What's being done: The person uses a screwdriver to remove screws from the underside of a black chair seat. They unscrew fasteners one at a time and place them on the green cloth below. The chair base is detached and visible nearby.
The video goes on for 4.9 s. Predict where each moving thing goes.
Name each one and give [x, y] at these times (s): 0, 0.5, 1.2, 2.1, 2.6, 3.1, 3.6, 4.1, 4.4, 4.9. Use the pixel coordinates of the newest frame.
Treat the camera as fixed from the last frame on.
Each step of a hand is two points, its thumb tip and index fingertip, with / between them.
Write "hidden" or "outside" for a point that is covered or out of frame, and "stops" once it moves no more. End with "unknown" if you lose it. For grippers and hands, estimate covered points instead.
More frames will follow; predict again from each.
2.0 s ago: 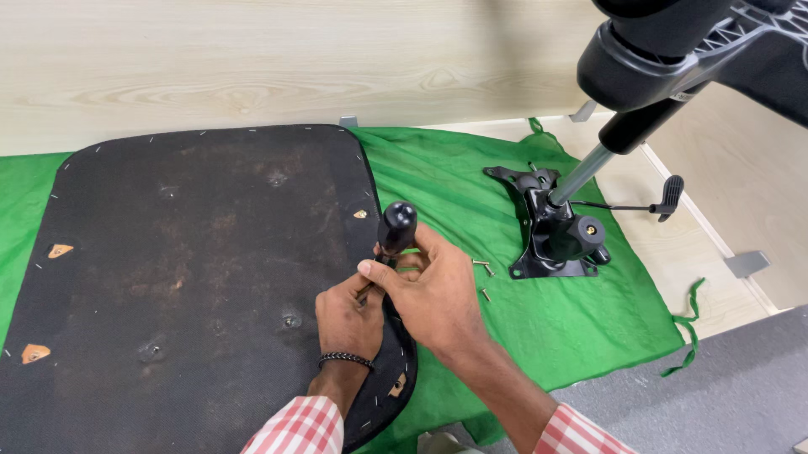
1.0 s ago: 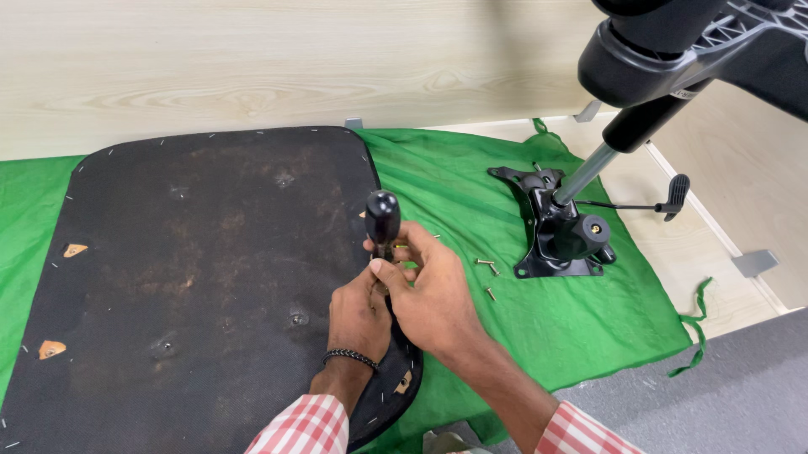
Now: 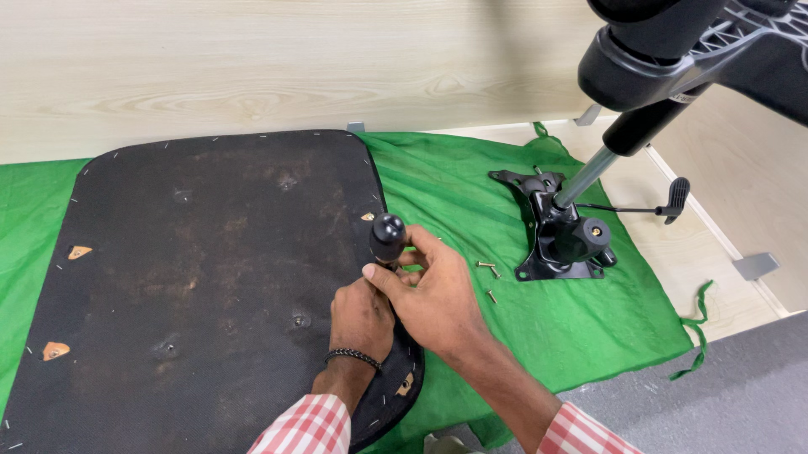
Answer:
black-handled screwdriver: [386, 242] [405, 229] [399, 236] [402, 225] [404, 228] [404, 229] [398, 224] [398, 236] [396, 235] [403, 240]
left hand: [380, 285]/[387, 287] [388, 277]/[389, 273] [385, 274]/[389, 277] [391, 273]/[395, 269] [389, 273]/[395, 272] [388, 276]/[395, 266] [388, 274]/[395, 269] [385, 279]/[387, 287] [386, 279]/[393, 275] [387, 279]/[392, 277]
right hand: [371, 274]/[378, 248] [381, 264]/[392, 245] [380, 269]/[388, 249] [385, 263]/[383, 240] [385, 266]/[382, 238] [383, 263]/[377, 238] [384, 262]/[377, 234] [378, 268]/[380, 240] stops

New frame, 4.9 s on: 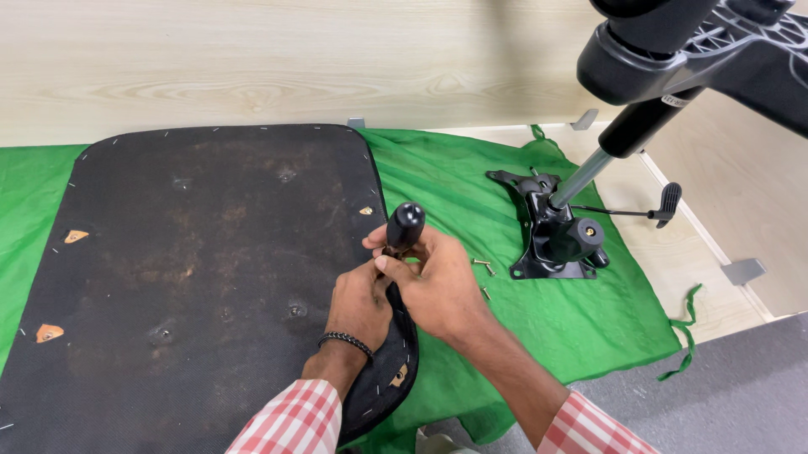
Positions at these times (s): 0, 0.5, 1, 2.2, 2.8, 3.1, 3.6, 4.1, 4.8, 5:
black-handled screwdriver: [403, 232] [388, 223] [394, 226] [402, 224] [390, 222] [393, 223] [403, 235] [399, 229] [398, 220] [405, 223]
right hand: [380, 263]/[373, 242] [379, 258]/[373, 230] [381, 262]/[375, 236] [379, 251]/[369, 233] [377, 257]/[375, 230] [378, 262]/[378, 242] [389, 268]/[374, 243] [379, 267]/[386, 247] [386, 257]/[387, 238] [387, 259]/[395, 239]

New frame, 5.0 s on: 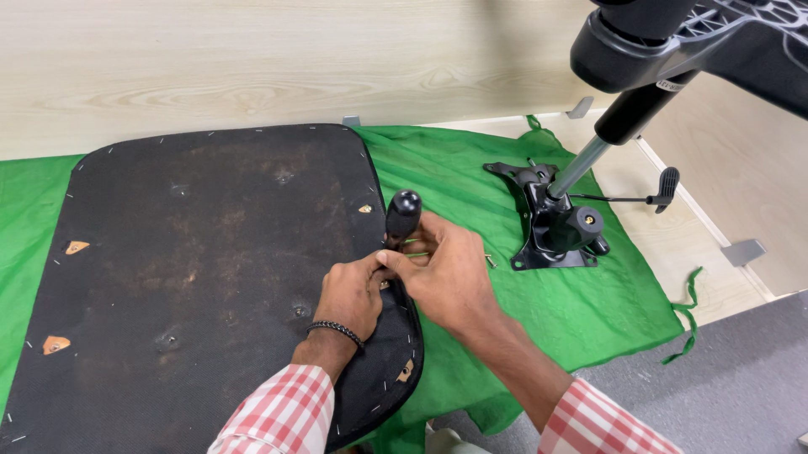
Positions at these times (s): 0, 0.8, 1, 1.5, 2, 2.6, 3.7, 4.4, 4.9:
black-handled screwdriver: [401, 219] [388, 230] [392, 227] [397, 254] [397, 242] [397, 263] hidden [400, 259] [404, 268]
left hand: [380, 270]/[392, 257] [387, 266]/[387, 261] [386, 268]/[391, 262] [389, 272]/[393, 268] [388, 264]/[390, 268] [388, 271]/[391, 271] [390, 274]/[396, 269] [391, 275]/[396, 265] [384, 298]/[377, 277]
right hand: [385, 256]/[392, 236] [367, 247]/[387, 209] [368, 242]/[397, 211] [394, 280]/[414, 245] [389, 248]/[437, 239] [421, 278]/[437, 248] [423, 266]/[430, 253] [413, 264]/[435, 245] [441, 257]/[449, 252]

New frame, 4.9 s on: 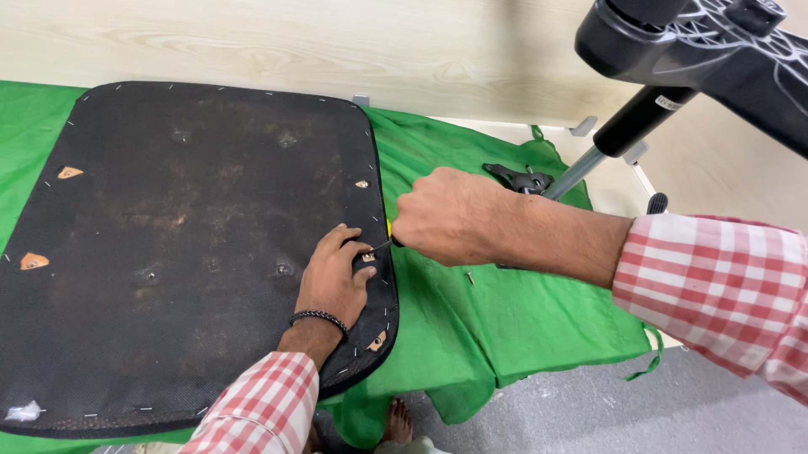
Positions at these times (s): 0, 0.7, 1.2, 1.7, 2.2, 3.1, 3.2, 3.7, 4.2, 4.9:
black-handled screwdriver: [395, 241] [395, 238] [430, 254] [493, 273] [483, 266] [492, 264] [493, 265] [474, 273] [425, 310] [426, 342]
small metal screw: [369, 256] [364, 255] [335, 246] stops
small metal screw: hidden hidden hidden [408, 238] hidden hidden hidden hidden [318, 310] [337, 312]
left hand: [370, 272]/[367, 251] [370, 261]/[367, 248] [362, 266]/[360, 250] [403, 270]/[405, 250] [392, 257]/[398, 249] [382, 268]/[388, 256] [382, 269]/[387, 259] [396, 251]/[388, 253] [318, 297]/[318, 301] [332, 311]/[330, 307]
right hand: [432, 236]/[440, 232] [424, 242]/[425, 230] [442, 267]/[456, 251] [500, 293]/[502, 281] [492, 281]/[489, 272] [500, 278]/[496, 269] [502, 279]/[499, 270] [486, 288]/[482, 275] [444, 324]/[438, 309] [445, 362]/[442, 340]

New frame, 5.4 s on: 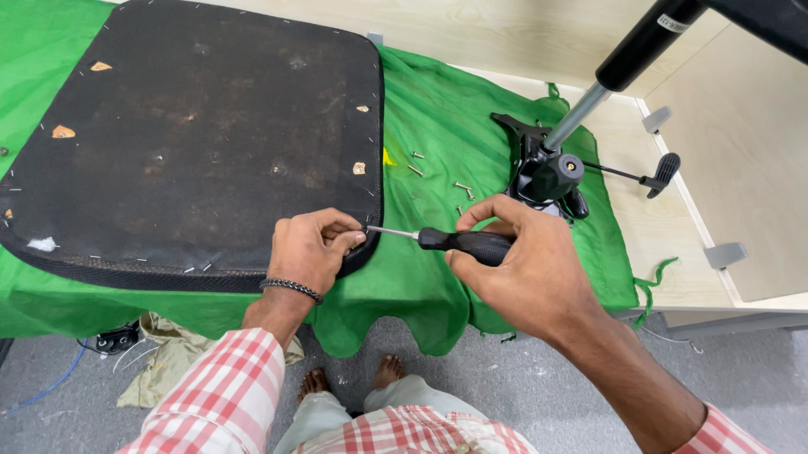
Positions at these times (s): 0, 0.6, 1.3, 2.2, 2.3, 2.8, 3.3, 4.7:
black-handled screwdriver: [438, 240] [429, 234] [425, 225] [403, 199] [401, 194] [394, 171] [368, 183] [392, 169]
left hand: [360, 234]/[357, 225] [363, 240]/[360, 224] [360, 243]/[364, 228] [365, 241]/[371, 229] [364, 241]/[372, 230] [369, 240]/[361, 232] [351, 247]/[353, 235] [374, 240]/[379, 228]
right hand: [459, 262]/[468, 235] [444, 250]/[447, 218] [446, 244]/[441, 209] [429, 224]/[414, 176] [397, 217]/[402, 164] [362, 178]/[416, 176] [365, 216]/[332, 147] [358, 183]/[398, 117]

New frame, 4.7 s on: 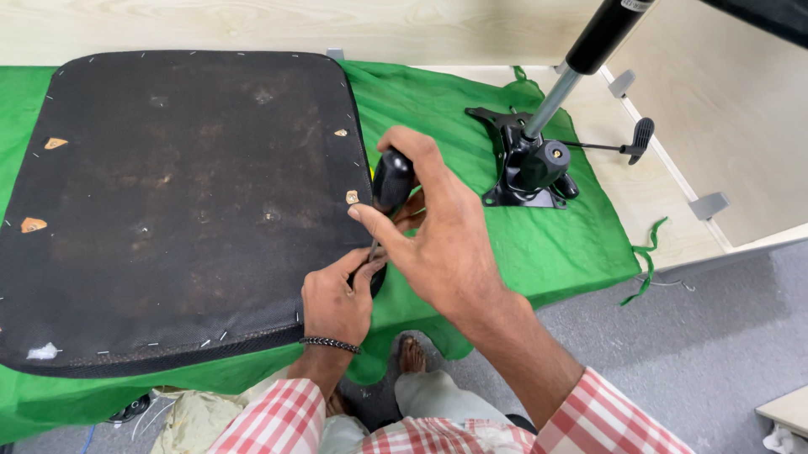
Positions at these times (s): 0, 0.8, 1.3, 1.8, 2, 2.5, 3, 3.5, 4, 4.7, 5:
black-handled screwdriver: [389, 193] [395, 200] [396, 208] [391, 204] [387, 204] [384, 203] [382, 208] [389, 210] [391, 210] [382, 199] [382, 210]
right hand: [357, 213]/[386, 140] [366, 224]/[372, 151] [364, 228]/[368, 159] [373, 231]/[360, 161] [367, 229]/[357, 159] [359, 226]/[357, 160] [354, 229]/[350, 172] [361, 233]/[356, 164] [366, 230]/[350, 163] [356, 223]/[354, 151] [359, 238]/[347, 159]

